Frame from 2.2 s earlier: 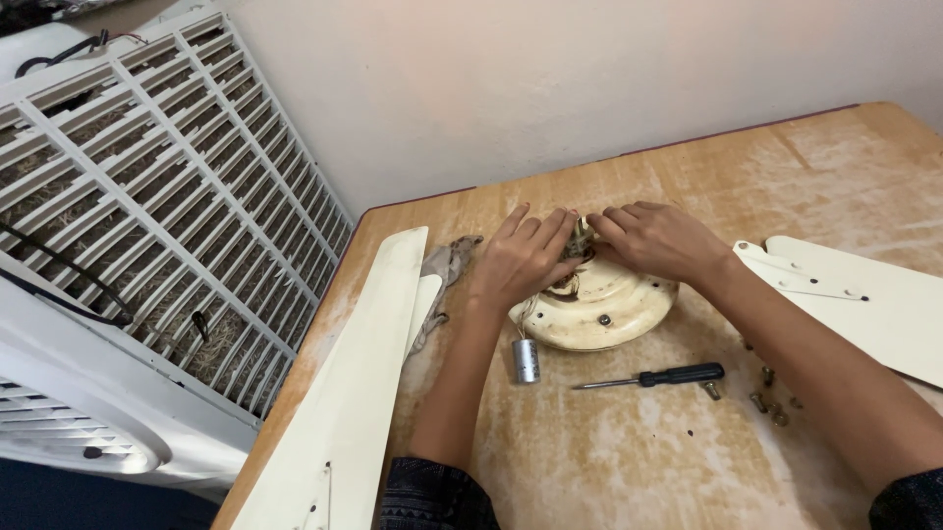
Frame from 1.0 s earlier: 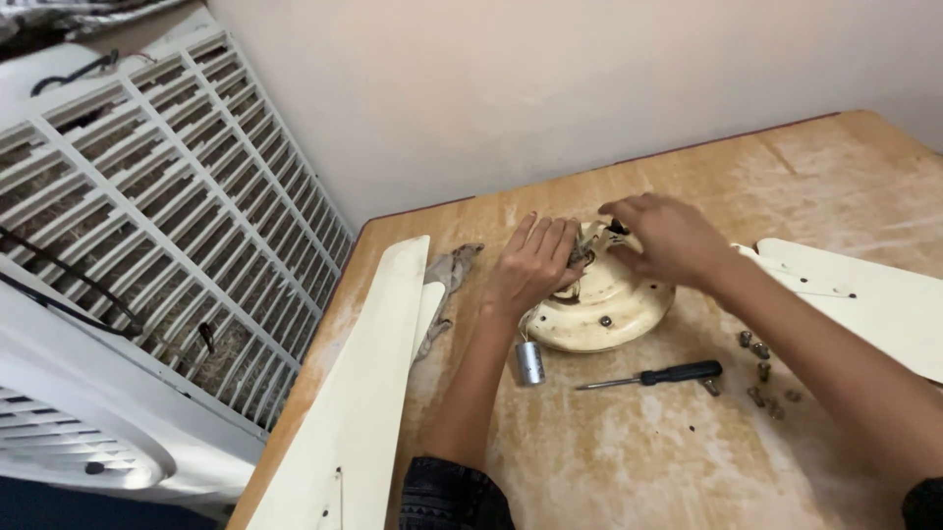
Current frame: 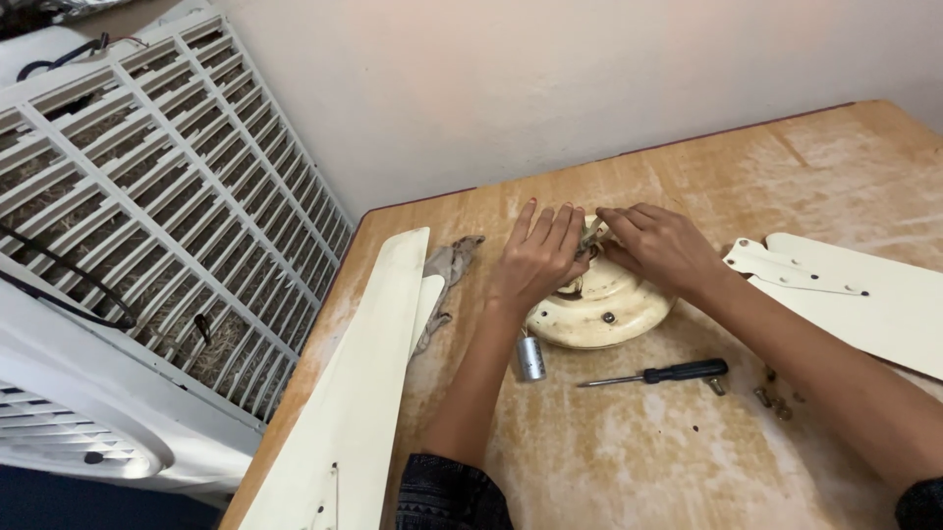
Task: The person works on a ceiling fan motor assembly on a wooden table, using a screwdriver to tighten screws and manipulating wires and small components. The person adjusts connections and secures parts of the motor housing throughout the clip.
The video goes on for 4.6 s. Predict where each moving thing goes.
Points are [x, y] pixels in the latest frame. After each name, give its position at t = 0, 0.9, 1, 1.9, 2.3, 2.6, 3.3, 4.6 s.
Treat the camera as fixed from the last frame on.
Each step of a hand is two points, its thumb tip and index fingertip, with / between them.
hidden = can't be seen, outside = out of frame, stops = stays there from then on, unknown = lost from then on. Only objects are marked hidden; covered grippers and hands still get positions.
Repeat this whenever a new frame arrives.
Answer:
black-handled screwdriver: [654, 375] [654, 375] [654, 375] [654, 375] [654, 375] [654, 375] [654, 375] [648, 258]
left hand: [588, 257]/[574, 208] [587, 244]/[570, 207] [589, 247]/[570, 207] [595, 247]/[571, 209] stops
right hand: [606, 250]/[605, 211] [633, 270]/[631, 233] [614, 261]/[616, 212] [607, 251]/[619, 220] [672, 246]/[672, 219] [637, 262]/[634, 212] [618, 270]/[613, 218] [671, 288]/[672, 249]

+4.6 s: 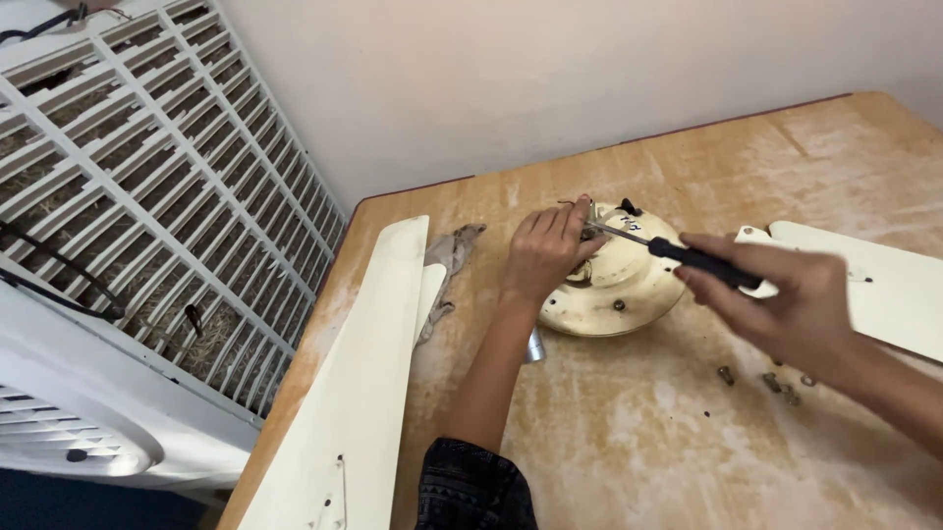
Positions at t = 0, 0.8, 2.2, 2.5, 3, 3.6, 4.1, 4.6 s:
black-handled screwdriver: [663, 249] [640, 278] [636, 283] stops
right hand: [690, 278]/[692, 239] [651, 307]/[658, 281] [672, 315]/[644, 289] [670, 314]/[640, 289] [674, 317]/[647, 291] [642, 324]/[642, 292] [664, 326]/[642, 291] [668, 321]/[640, 293]

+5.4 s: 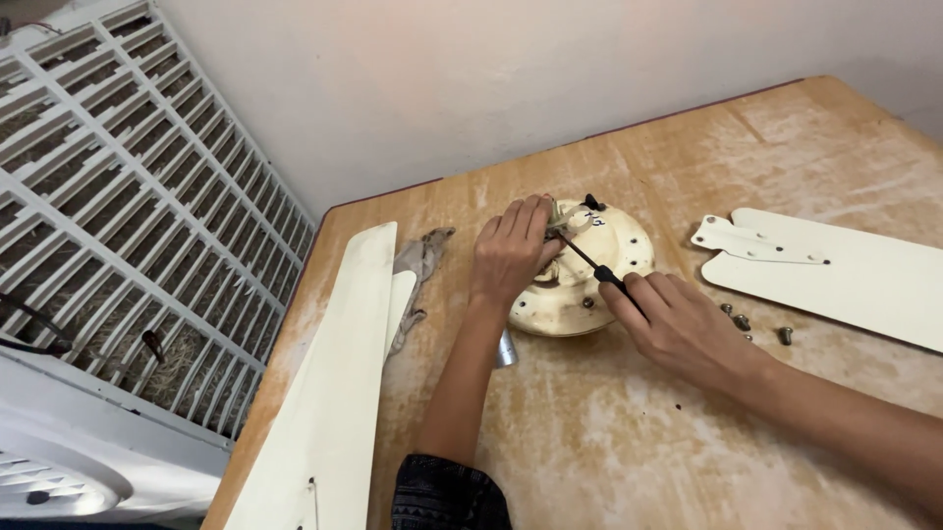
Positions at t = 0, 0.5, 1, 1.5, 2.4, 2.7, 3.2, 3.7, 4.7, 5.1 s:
left hand: [561, 244]/[542, 199] [558, 241]/[543, 196] [566, 227]/[545, 193] [562, 223]/[542, 193] [562, 223]/[539, 191] [567, 223]/[541, 191] [566, 228]/[539, 193] [559, 234]/[541, 191] [565, 226]/[541, 193] [567, 225]/[543, 193]
right hand: [640, 317]/[612, 282] [627, 298]/[624, 277] [620, 290]/[619, 279] [608, 293]/[616, 274] [620, 298]/[609, 274] [625, 300]/[605, 268] [617, 301]/[611, 280] stops

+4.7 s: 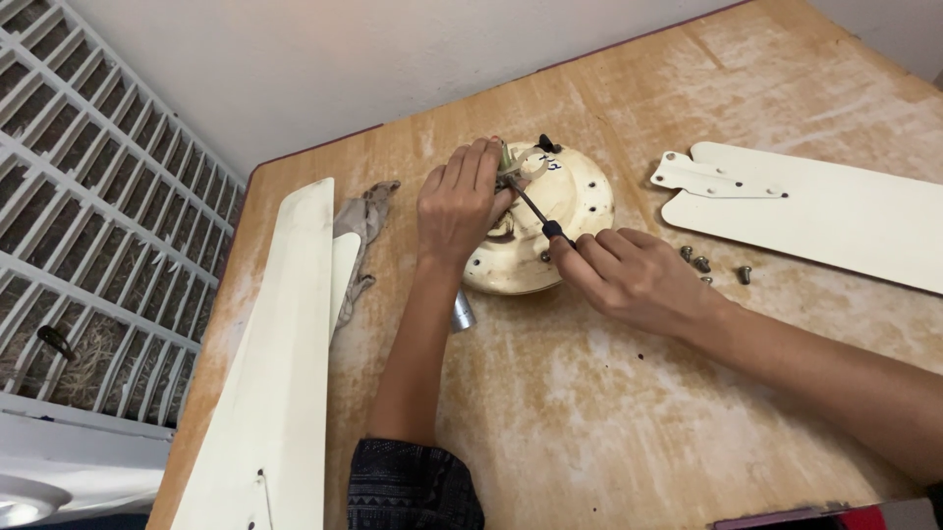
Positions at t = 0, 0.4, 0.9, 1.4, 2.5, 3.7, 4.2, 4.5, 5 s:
right hand: [571, 257]/[563, 237] [577, 259]/[562, 234] [583, 257]/[561, 233] [575, 245]/[567, 239] [584, 253]/[561, 218] [552, 251]/[572, 231] [579, 244]/[577, 217] [565, 239]/[590, 232] [577, 240]/[582, 219]

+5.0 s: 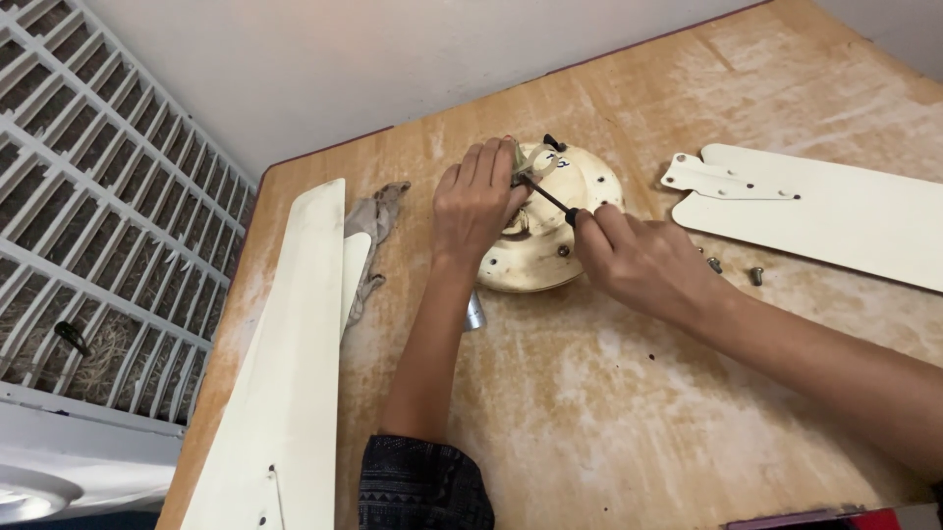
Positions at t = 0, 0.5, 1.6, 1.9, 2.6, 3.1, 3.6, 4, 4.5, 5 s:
right hand: [589, 237]/[595, 216] [577, 236]/[611, 237] [581, 231]/[607, 216] [585, 228]/[613, 230] [603, 245]/[583, 211] [578, 222]/[601, 229] [593, 231]/[599, 217] [571, 219]/[604, 226] [574, 219]/[604, 211] [578, 216]/[613, 226]

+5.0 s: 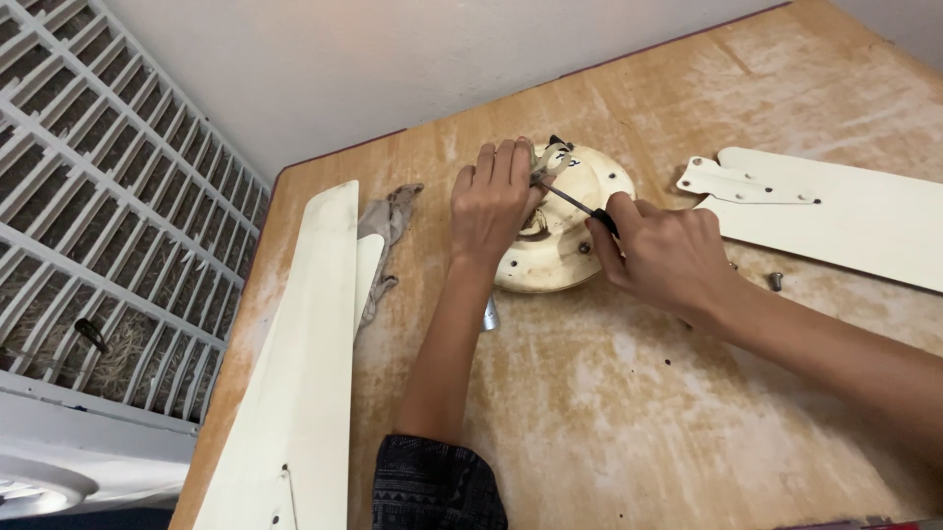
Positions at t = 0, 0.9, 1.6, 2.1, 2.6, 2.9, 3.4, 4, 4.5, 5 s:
black-handled screwdriver: [600, 216] [599, 215] [599, 214] [599, 216] [594, 216] [596, 216] [580, 208] [592, 205] [601, 200] [593, 204]
left hand: [532, 178]/[515, 143] [558, 171]/[515, 144] [557, 170]/[518, 156] [552, 162]/[515, 151] [555, 168]/[516, 148] [556, 166]/[515, 148] [555, 167]/[516, 148] [537, 182]/[520, 148] [546, 179]/[519, 154] [553, 172]/[519, 155]
right hand: [593, 219]/[628, 229] [593, 220]/[627, 229] [596, 218]/[625, 227] [595, 222]/[625, 230] [590, 224]/[619, 230] [590, 223]/[622, 230] [601, 230]/[606, 218] [624, 224]/[604, 191] [594, 206]/[617, 200] [619, 220]/[603, 193]

